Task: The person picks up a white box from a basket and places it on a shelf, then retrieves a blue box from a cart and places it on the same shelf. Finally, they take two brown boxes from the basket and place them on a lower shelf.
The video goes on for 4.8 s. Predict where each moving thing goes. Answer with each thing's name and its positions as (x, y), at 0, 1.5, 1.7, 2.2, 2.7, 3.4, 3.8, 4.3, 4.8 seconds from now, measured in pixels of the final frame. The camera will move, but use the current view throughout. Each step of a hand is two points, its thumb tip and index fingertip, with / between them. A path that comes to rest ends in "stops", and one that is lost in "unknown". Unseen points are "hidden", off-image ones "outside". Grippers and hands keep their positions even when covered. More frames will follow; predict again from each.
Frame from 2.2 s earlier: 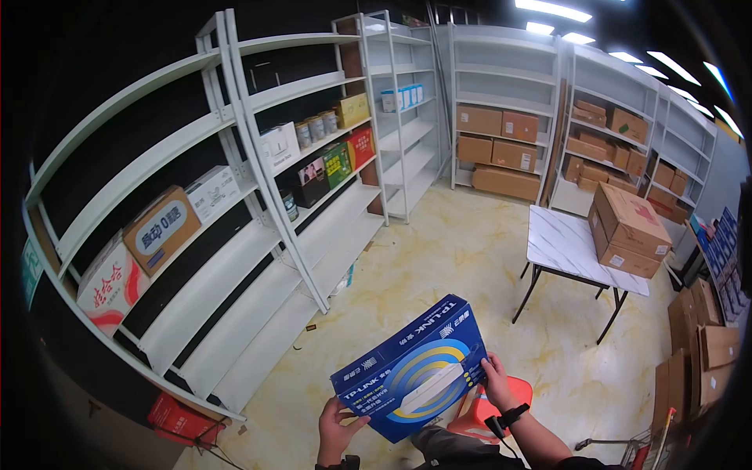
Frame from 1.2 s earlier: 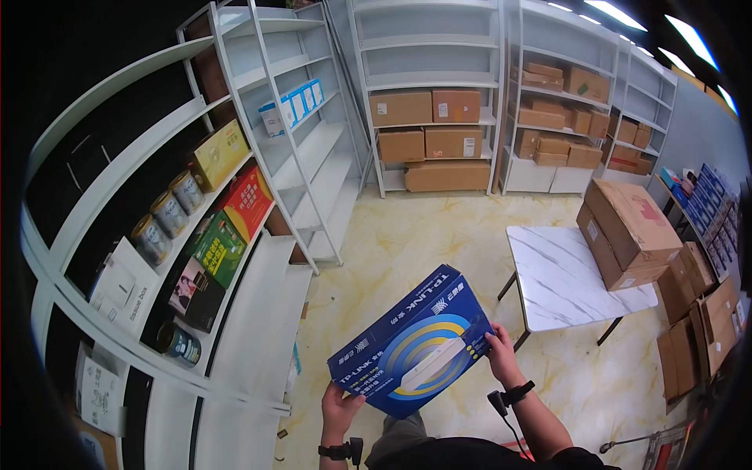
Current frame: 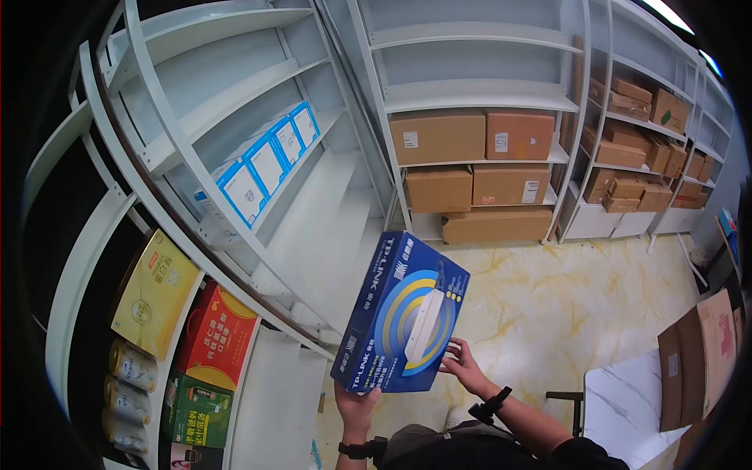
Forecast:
blue TP-Link box: (402, 315) (341, 113) (335, 103) (331, 100) (323, 100) stops
left hand: (379, 388)/(351, 366) (348, 120)/(332, 120) (345, 106)/(331, 106) (334, 97)/(321, 94) (331, 101)/(316, 97) (326, 113)/(314, 110) stops
right hand: (444, 359)/(449, 339) (357, 143)/(362, 135) (352, 129)/(354, 121) (342, 123)/(344, 117) (336, 116)/(341, 107) (333, 117)/(338, 102) unknown

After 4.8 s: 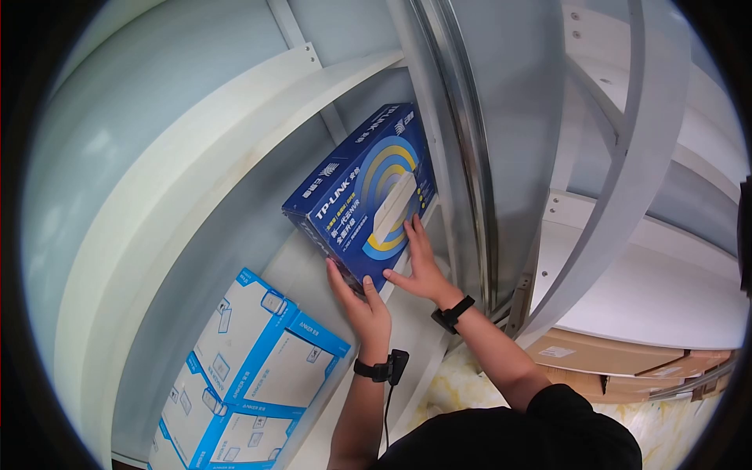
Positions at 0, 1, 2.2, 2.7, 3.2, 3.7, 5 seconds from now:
left hand: (365, 280)/(329, 261) (368, 283)/(331, 266) (408, 388)/(408, 372) outside outside outside unknown
right hand: (386, 273)/(410, 220) (388, 277)/(412, 224) (420, 352)/(431, 314) (463, 404)/(465, 382) (495, 424)/(498, 419) outside unknown

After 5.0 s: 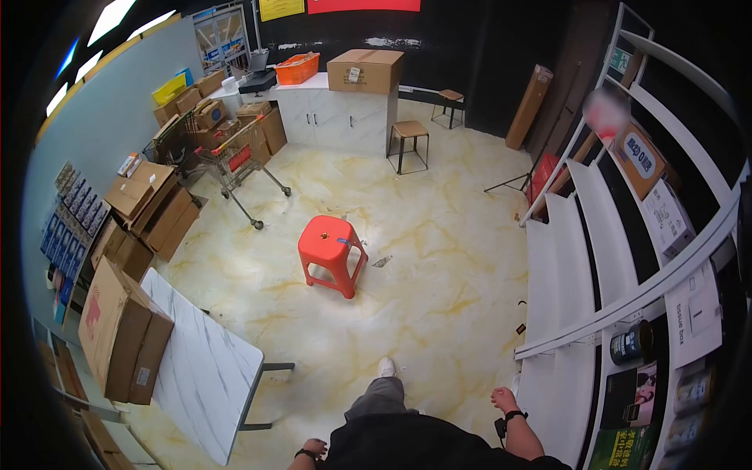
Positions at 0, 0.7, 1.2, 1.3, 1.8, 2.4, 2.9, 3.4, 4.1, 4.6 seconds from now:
left hand: (326, 443)/(327, 445) (344, 262)/(344, 261) (357, 271)/(360, 276) (359, 263)/(362, 268) (320, 161)/(320, 166) (318, 165)/(321, 168) (286, 132)/(286, 136) (268, 121)/(268, 124) (259, 101)/(260, 103) (276, 71)/(278, 74)
right hand: (492, 391)/(493, 390) (477, 291)/(478, 296) (464, 186)/(464, 188) (451, 177)/(452, 179) (415, 145)/(415, 147) (367, 123)/(368, 125) (327, 107)/(328, 110) (304, 103)/(306, 105) (293, 67)/(293, 65) (282, 71)/(283, 70)

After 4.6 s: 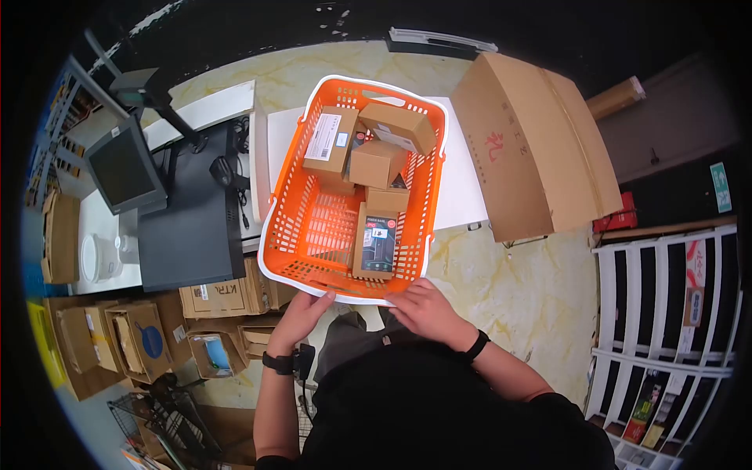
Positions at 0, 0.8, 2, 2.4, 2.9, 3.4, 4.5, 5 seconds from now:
orange plastic shopping basket: (355, 188) (398, 152) (491, 180) hidden hidden hidden hidden hidden
brown power bank box: (397, 127) (397, 127) (537, 269) (591, 345) (606, 361) (640, 354) (652, 348) (657, 352)
left hand: (330, 291)/(333, 280) (383, 177)/(367, 154) (524, 274)/(525, 254) (588, 345)/(593, 331) (603, 358)/(604, 349) (640, 346)/(639, 345) (652, 342)/(652, 341) (657, 347)/(656, 346)
right hand: (396, 309)/(392, 297) (470, 181)/(483, 157) (556, 294)/(570, 285) (597, 366)/(602, 367) (611, 374)/(612, 378) (640, 358)/(640, 364) (654, 353)/(654, 353) (657, 355)/(656, 356)

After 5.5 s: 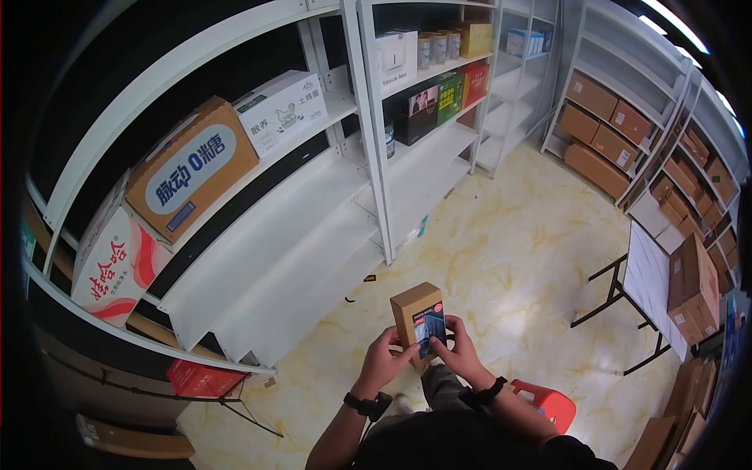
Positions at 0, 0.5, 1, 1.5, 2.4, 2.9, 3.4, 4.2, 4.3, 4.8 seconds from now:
brown power bank box: (421, 321) (390, 220) (344, 174) (350, 161) (352, 159) (353, 160) (353, 165) stops
left hand: (417, 346)/(407, 330) (391, 249)/(378, 238) (349, 196)/(338, 186) (351, 180)/(343, 173) (355, 177)/(349, 169) (356, 180)/(350, 169) (358, 188)/(349, 178) (356, 190)/(349, 177) (355, 191)/(348, 178) (336, 216)/(327, 201)
right hand: (435, 338)/(443, 318) (402, 244)/(404, 224) (355, 194)/(363, 174) (353, 191)/(364, 172) (353, 187)/(365, 170) (355, 188)/(368, 171) (359, 194)/(367, 178) (361, 196)/(368, 179) (362, 197)/(369, 183) (396, 215)/(403, 204)

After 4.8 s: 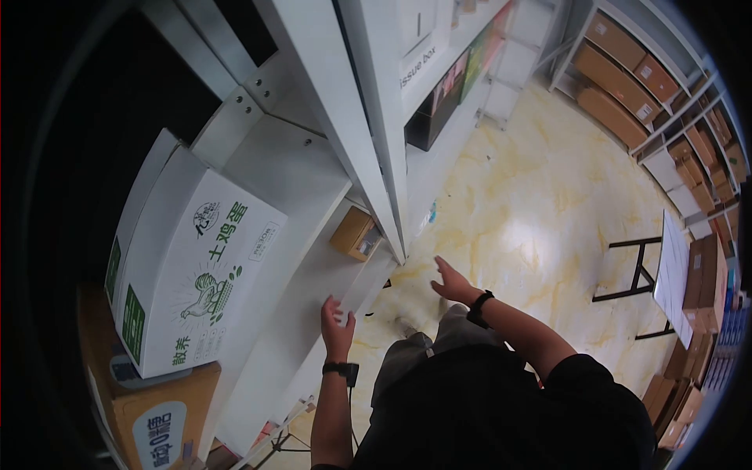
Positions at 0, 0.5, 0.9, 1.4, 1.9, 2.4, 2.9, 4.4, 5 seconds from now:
left hand: (352, 315)/(331, 296) (434, 429)/(415, 429) (503, 427)/(491, 430) (563, 416)/(561, 417) (566, 411)/(565, 409) (565, 438)/(565, 435) (565, 451)/(565, 448) unknown
right hand: (431, 284)/(436, 258) (483, 292)/(479, 276) (464, 298)/(461, 291) (450, 385)/(444, 382) (455, 446)/(451, 444) outside outside unknown

